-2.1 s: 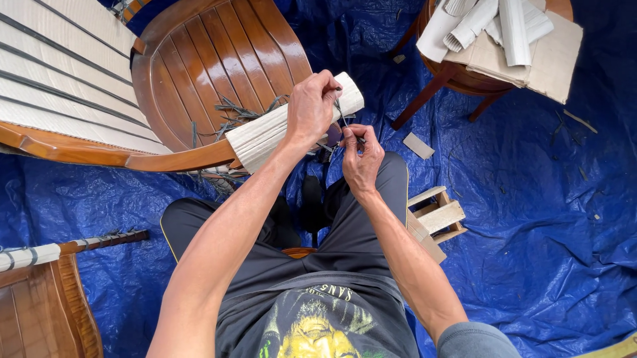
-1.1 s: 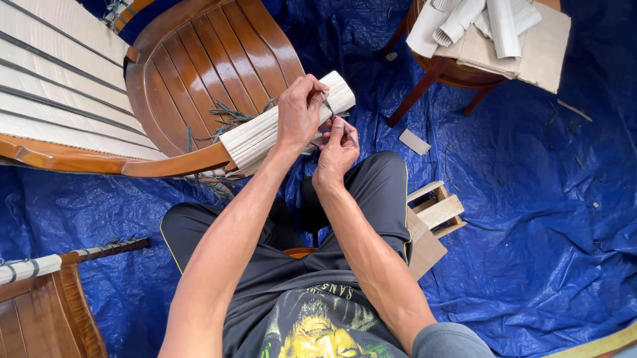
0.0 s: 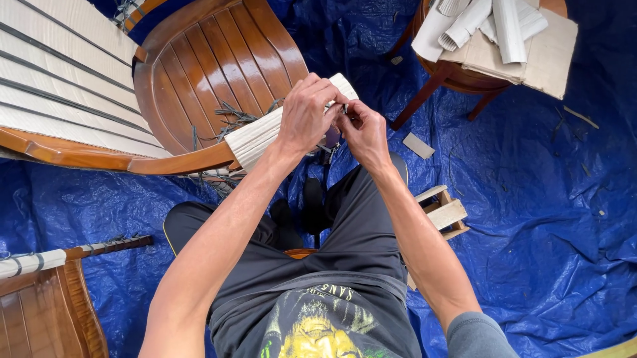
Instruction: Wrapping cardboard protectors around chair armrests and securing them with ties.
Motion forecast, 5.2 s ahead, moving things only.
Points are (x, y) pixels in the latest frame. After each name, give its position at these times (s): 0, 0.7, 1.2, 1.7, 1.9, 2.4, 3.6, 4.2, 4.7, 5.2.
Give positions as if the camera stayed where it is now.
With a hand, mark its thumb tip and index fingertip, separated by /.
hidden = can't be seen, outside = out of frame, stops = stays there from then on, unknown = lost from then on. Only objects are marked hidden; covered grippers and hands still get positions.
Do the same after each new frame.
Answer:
grey plastic tie: (342, 108) (342, 108) (340, 109) (339, 113) (339, 113) (343, 119) (344, 91) stops
bundle of grey plastic ties: (238, 117) (238, 117) (238, 117) (238, 117) (238, 117) (238, 117) (238, 117) (257, 101) (277, 99) (249, 32)
left hand: (342, 105)/(342, 100) (336, 118)/(328, 109) (333, 104)/(339, 91) (336, 118)/(332, 94) (339, 115)/(334, 97) (338, 114)/(342, 112) (257, 81)/(261, 77) (268, 110)/(273, 102) (278, 136)/(279, 105) (268, 63)/(268, 64)
right hand: (339, 110)/(336, 109) (342, 104)/(339, 110) (341, 109)/(343, 116) (342, 116)/(342, 108) (341, 117)/(344, 112) (351, 121)/(352, 117) (345, 127)/(349, 120) (282, 73)/(293, 84) (283, 75)/(293, 84) (281, 78)/(287, 81)

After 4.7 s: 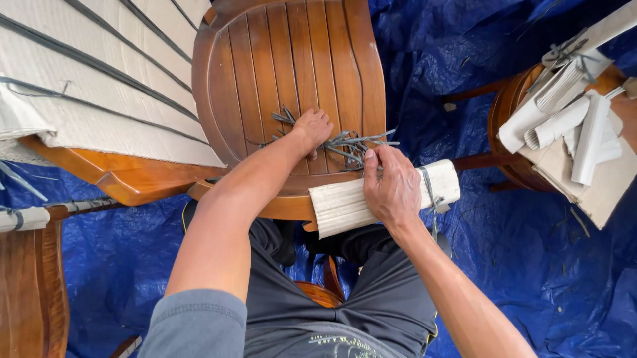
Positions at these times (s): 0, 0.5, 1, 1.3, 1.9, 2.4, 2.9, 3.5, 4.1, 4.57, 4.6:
bundle of grey plastic ties: (333, 142) (353, 90) (344, 130) (346, 134) (319, 91) (275, 86) (275, 100) stops
grey plastic tie: hidden hidden hidden hidden (347, 128) (379, 120) (342, 132) (326, 128) (333, 137) (377, 157) (391, 154)
left hand: (307, 161)/(320, 128) (338, 100)/(336, 99) (315, 126)/(313, 123) (316, 129)/(318, 123) (294, 107)/(292, 106) (279, 110)/(256, 81) (354, 226)/(330, 185) (366, 205)/(339, 160) (366, 180)/(337, 127) (357, 181)/(338, 131) (357, 181)/(338, 131)
right hand: (369, 150)/(373, 160) (366, 152)/(370, 156) (375, 146)/(389, 134) (372, 146)/(383, 132) (384, 144)/(386, 148) (407, 148)/(403, 152) (377, 151)/(380, 153) (374, 146)/(379, 148) (368, 146)/(374, 149) (406, 202)/(402, 201) (414, 199)/(409, 198)

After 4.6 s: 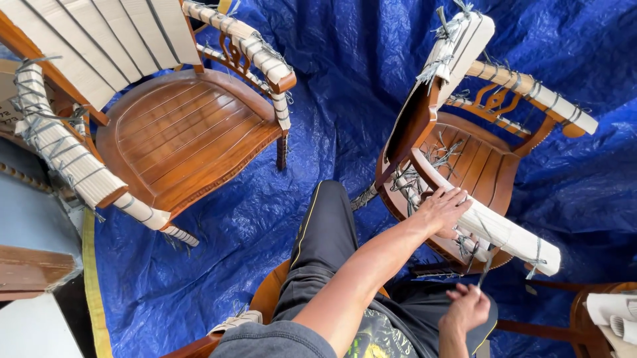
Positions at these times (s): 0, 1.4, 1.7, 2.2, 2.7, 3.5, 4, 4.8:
grey plastic tie: (485, 244) (486, 249) (484, 243) (503, 233) (484, 257) (484, 251) (481, 247) (488, 250)
left hand: (453, 238)/(469, 198) (477, 254)/(495, 227) (485, 258)/(489, 228) (501, 238)/(495, 234) (488, 250)/(492, 248) (476, 260)/(482, 255) (475, 256)/(479, 249) (479, 259)/(486, 256)
right hand: (478, 288)/(473, 286) (477, 250)/(473, 247) (470, 250)/(472, 249) (469, 253)/(467, 252) (483, 273)/(475, 271) (507, 262)/(496, 259) (482, 257)/(484, 251) (478, 255)/(476, 247)

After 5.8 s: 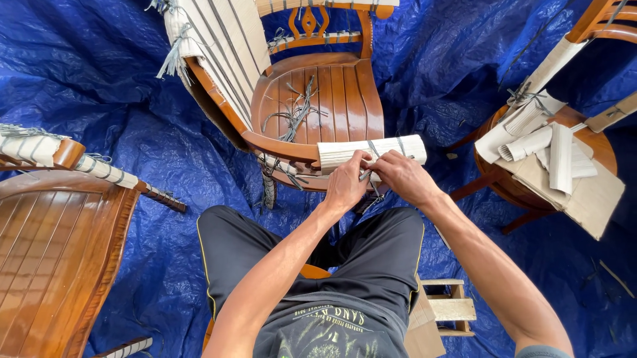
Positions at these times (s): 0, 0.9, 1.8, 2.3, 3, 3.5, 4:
left hand: (369, 174)/(368, 157) (366, 173)/(365, 172) (359, 181)/(361, 180) (360, 179)/(362, 179) (371, 150)/(366, 151) (367, 165)/(362, 163) (367, 162)/(366, 155)
right hand: (379, 176)/(370, 165) (381, 164)/(381, 159) (378, 150)/(381, 146) (377, 152)/(379, 152) (374, 157)/(372, 156) (371, 154)/(371, 157) (373, 157)/(374, 163)

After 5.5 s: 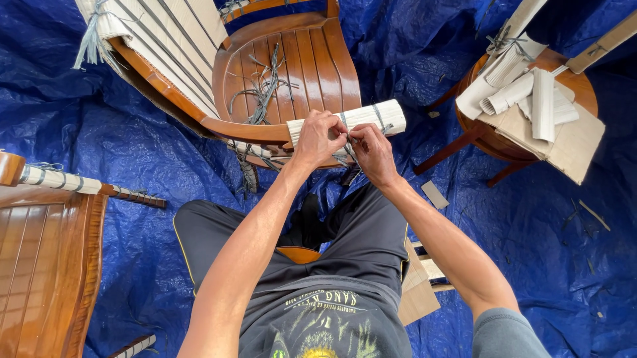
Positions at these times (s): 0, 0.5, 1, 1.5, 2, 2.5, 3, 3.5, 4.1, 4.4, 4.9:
bundle of grey plastic ties: (266, 89) (266, 89) (266, 89) (283, 87) (279, 79) (253, 34) (243, 124) (232, 164) (276, 173) (285, 186) (285, 196)
grey plastic tie: (347, 136) (343, 138) (343, 127) (343, 116) stops
grey plastic tie: hidden hidden hidden hidden hidden hidden hidden hidden (335, 191) (350, 200) (338, 193)
left hand: (345, 138)/(345, 134) (337, 136)/(335, 131) (219, 212)/(213, 202) (205, 221)/(198, 220) (207, 223)/(202, 223) (200, 219)/(193, 218) (211, 158)/(212, 147) (230, 192)/(248, 186) (270, 211)/(277, 205) (276, 219)/(280, 215) (282, 224)/(286, 217)
right hand: (350, 139)/(355, 135) (357, 177)/(359, 173) (310, 114)/(310, 107) (282, 109)/(281, 107) (269, 99)/(278, 98) (261, 55)/(248, 27) (260, 167)/(237, 144) (290, 212)/(284, 203) (333, 176)/(328, 172) (313, 183)/(304, 184) (311, 180)/(304, 180)

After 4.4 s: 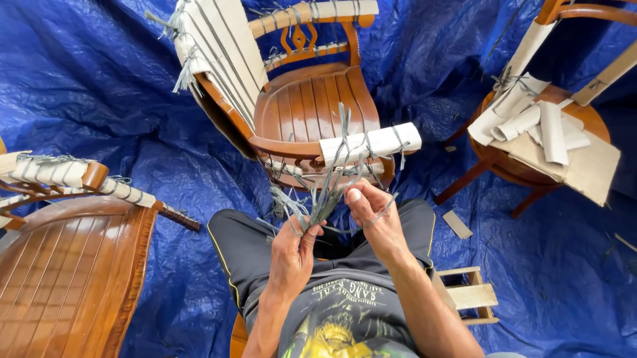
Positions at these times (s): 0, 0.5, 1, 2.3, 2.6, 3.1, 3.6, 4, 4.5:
bundle of grey plastic ties: (323, 199) (320, 210) (321, 215) (291, 163) (301, 54) (318, 111) stops
grey plastic tie: (383, 209) (372, 203) (370, 177) (475, 192) (414, 206) (363, 198) (354, 182) (355, 177) (348, 155)
left hand: (316, 224)/(320, 221) (321, 232)/(323, 227) (322, 234)/(324, 229) (300, 167)/(308, 174) (304, 55)/(288, 56) (364, 162)/(353, 135) (369, 141)/(348, 137) (358, 133)/(356, 134) (356, 141)/(354, 137)
right hand: (350, 192)/(342, 195) (348, 191)/(341, 192) (355, 186)/(352, 180) (472, 185)/(465, 185) (408, 214)/(400, 211) (363, 189)/(359, 191) (360, 155)/(361, 154) (358, 161)/(358, 160) (359, 169)/(359, 167)

